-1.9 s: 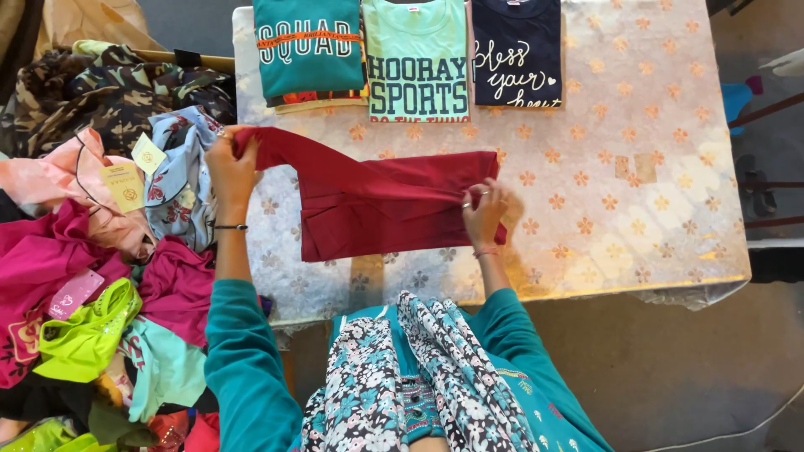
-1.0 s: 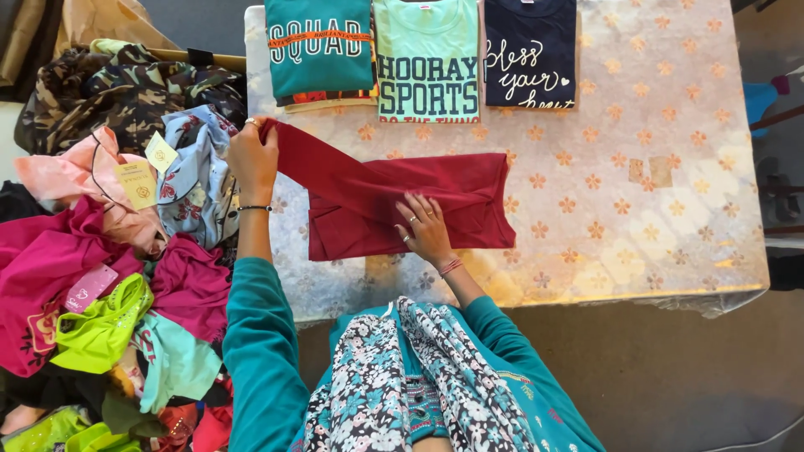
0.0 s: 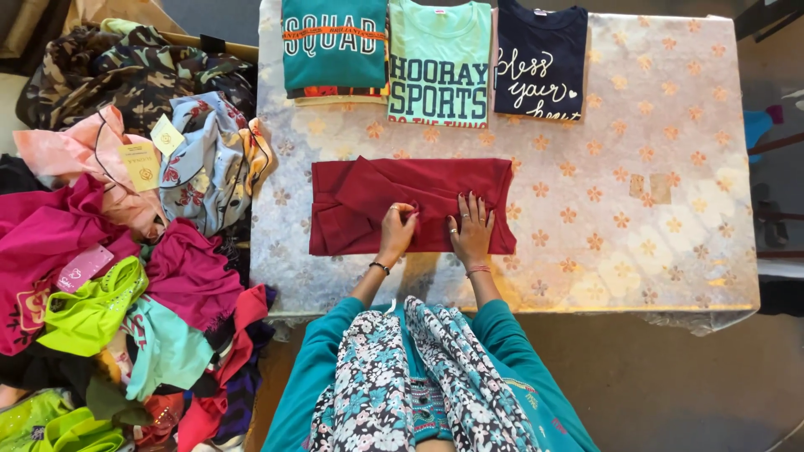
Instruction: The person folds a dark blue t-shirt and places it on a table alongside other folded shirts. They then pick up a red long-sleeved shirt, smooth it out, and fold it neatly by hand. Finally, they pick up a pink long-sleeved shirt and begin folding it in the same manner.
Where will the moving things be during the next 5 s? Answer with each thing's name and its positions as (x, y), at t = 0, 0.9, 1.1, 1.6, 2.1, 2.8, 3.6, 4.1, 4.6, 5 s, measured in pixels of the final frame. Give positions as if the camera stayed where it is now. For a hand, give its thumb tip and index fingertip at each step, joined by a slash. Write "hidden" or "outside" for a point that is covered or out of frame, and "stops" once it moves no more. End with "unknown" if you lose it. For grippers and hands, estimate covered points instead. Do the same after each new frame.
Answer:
dark red long-sleeved shirt: (412, 205) (410, 207) (409, 207) (411, 204) (410, 208) (416, 205) (415, 206) (449, 205) stops
left hand: (415, 211)/(410, 208) (343, 174)/(336, 175) (351, 174)/(348, 171) (428, 237)/(430, 210) (430, 236)/(426, 207) (398, 202)/(382, 173) (350, 199)/(323, 194) (448, 190)/(435, 173) (447, 216)/(437, 187) (453, 225)/(447, 192)
right hand: (449, 216)/(461, 193) (447, 218)/(460, 195) (447, 219)/(460, 195) (437, 196)/(438, 185) (437, 190)/(444, 175) (440, 193)/(451, 168) (438, 194)/(448, 168) (468, 182)/(452, 173) (470, 204)/(481, 187) (478, 209)/(492, 187)

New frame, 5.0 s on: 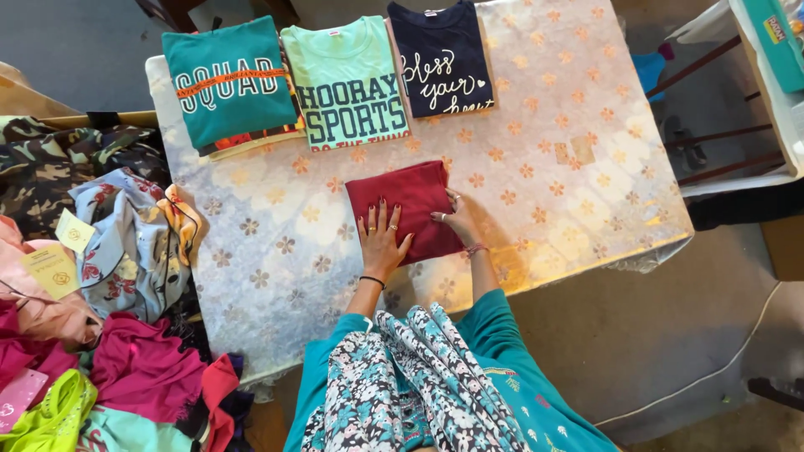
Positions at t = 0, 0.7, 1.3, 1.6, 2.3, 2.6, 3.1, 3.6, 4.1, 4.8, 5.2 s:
dark red long-sleeved shirt: (404, 211) (407, 215) (407, 218) (405, 214) (405, 212) (407, 225) (418, 245) (411, 264) (418, 276) (378, 242) (382, 253)
left hand: (411, 234)/(397, 203) (406, 241)/(396, 211) (405, 243)/(389, 214) (420, 259)/(417, 228) (440, 240)/(449, 220) (440, 247)/(444, 233) (437, 261)/(440, 257) (429, 284)/(427, 286) (359, 248)/(367, 244) (346, 252)/(340, 244) (348, 269)/(345, 269)
right hand: (431, 213)/(440, 188) (467, 234)/(469, 208) (408, 206)/(412, 179) (413, 202)/(417, 178) (508, 232)/(504, 225) (497, 231)/(495, 228) (470, 236)/(476, 209) (444, 273)/(434, 258) (466, 264)/(451, 249) (433, 229)/(430, 223) (421, 254)/(422, 249)

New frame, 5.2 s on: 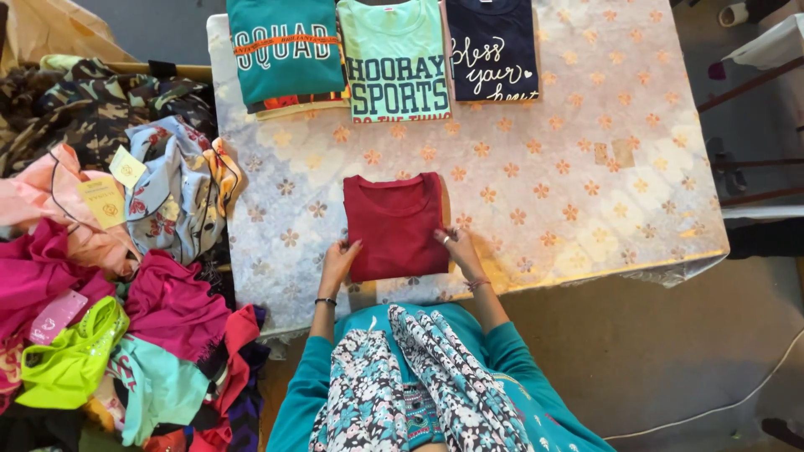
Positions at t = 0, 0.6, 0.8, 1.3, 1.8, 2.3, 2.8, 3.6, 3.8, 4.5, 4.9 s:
dark red long-sleeved shirt: (396, 227) (389, 234) (381, 236) (415, 168) (452, 31) (457, 32) (496, 44) stops
pink long-sleeved shirt: (177, 305) (177, 305) (177, 305) (177, 305) (177, 305) (177, 305) (177, 305) (177, 305) (177, 305) (161, 322) (140, 304)
mint green shirt with pink lettering: (157, 383) (157, 383) (157, 383) (157, 383) (157, 383) (157, 383) (157, 383) (157, 383) (157, 383) (157, 383) (146, 409)
left hand: (360, 244)/(357, 244) (338, 213)/(338, 212) (340, 235)/(325, 229) (379, 205)/(371, 183) (420, 64)/(412, 61) (421, 94)/(410, 91) (414, 178)/(411, 158) (375, 283)/(379, 262) (375, 289)/(377, 268) (220, 305)/(192, 311) (120, 277)/(127, 281)
right hand: (434, 235)/(435, 231) (425, 214)/(427, 209) (417, 235)/(422, 219) (449, 208)/(451, 189) (490, 59)/(494, 46) (492, 86)/(505, 69) (481, 164)/(490, 146) (444, 250)/(457, 229) (444, 253)/(455, 231) (443, 248)/(447, 225) (450, 249)/(454, 230)

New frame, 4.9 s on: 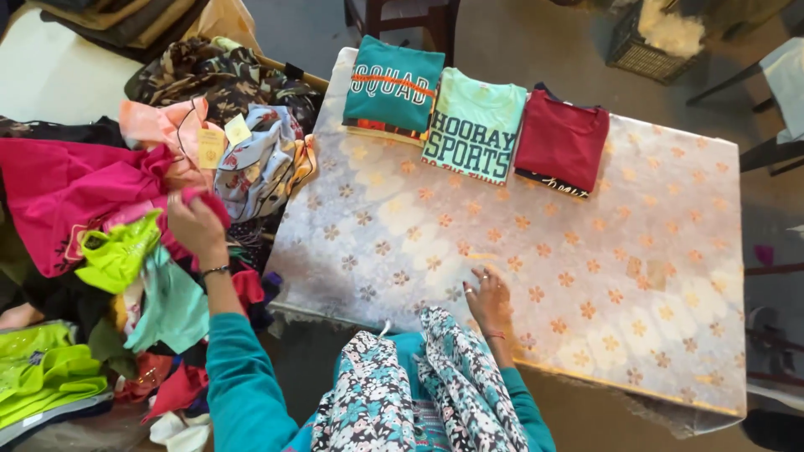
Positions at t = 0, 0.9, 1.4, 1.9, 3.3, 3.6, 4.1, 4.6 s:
pink long-sleeved shirt: (201, 220) (440, 245) (466, 225) (469, 221) (481, 117) (464, 162) (445, 221) (438, 228)
mint green shirt with pink lettering: (170, 301) (310, 231) (207, 224) (198, 228) stops
left hand: (198, 192)/(199, 199) (328, 249)/(332, 224) (222, 241)/(195, 224) (423, 224)/(431, 203) (353, 87)/(376, 86) (343, 175)/(353, 169) (341, 237)/(331, 237) (317, 263)/(310, 257)
right hand: (465, 284)/(474, 268) (515, 253)/(514, 245) (536, 267)/(550, 269) (503, 283)/(507, 283) (637, 197)/(644, 184) (579, 253)/(589, 248) (515, 309)/(526, 297) (513, 327)/(521, 319)

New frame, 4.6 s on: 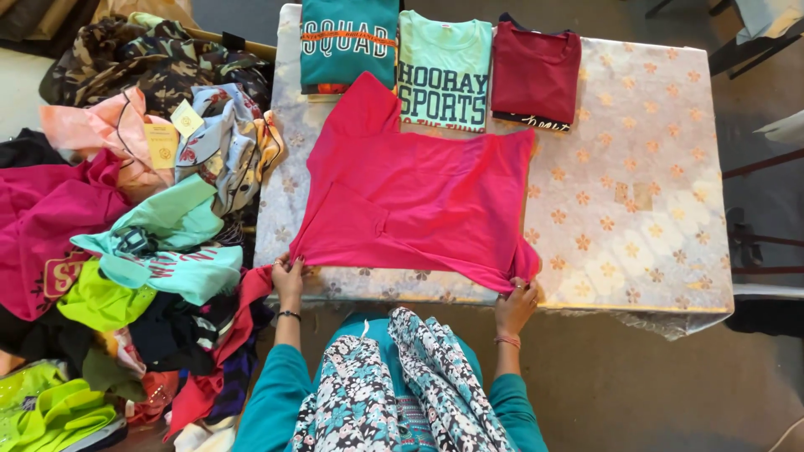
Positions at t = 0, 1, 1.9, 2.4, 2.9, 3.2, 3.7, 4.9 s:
left hand: (299, 256)/(291, 250) (284, 243)/(267, 252) (293, 265)/(266, 253) (349, 167)/(327, 149) (347, 132)/(318, 131) (343, 128)/(328, 120) (327, 107)/(318, 98) (338, 203)/(328, 195)
right hand: (506, 288)/(513, 279) (499, 289)/(513, 286) (532, 288)/(543, 284) (532, 186)/(538, 184) (519, 164)/(518, 157) (522, 161)/(521, 158) (540, 143)/(553, 142) (530, 255)/(542, 256)

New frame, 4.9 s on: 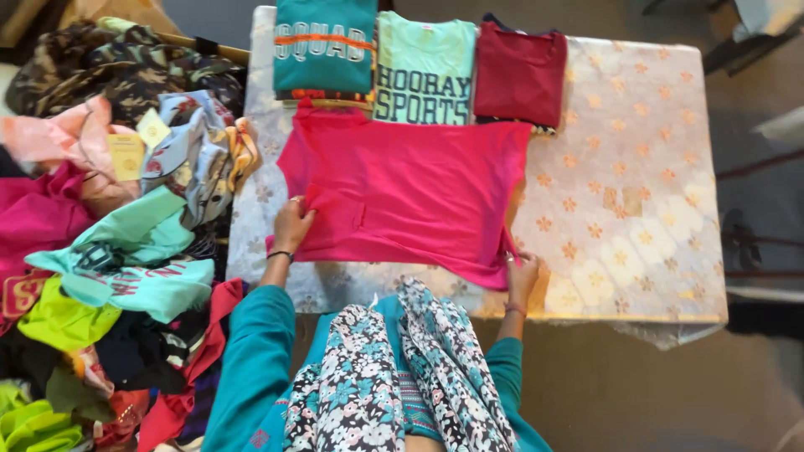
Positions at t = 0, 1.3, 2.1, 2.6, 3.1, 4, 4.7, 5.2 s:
left hand: (311, 209)/(300, 201) (285, 240)/(287, 237) (279, 257)/(267, 251) (270, 266)/(260, 254) (255, 263)/(242, 254) (319, 247)/(294, 223) (260, 251)/(252, 253) (279, 247)/(267, 239)
right hand: (512, 251)/(523, 251) (545, 256)/(547, 251) (521, 240)/(525, 242) (529, 256)/(537, 250) (527, 259)/(538, 251) (425, 253)/(436, 226) stops

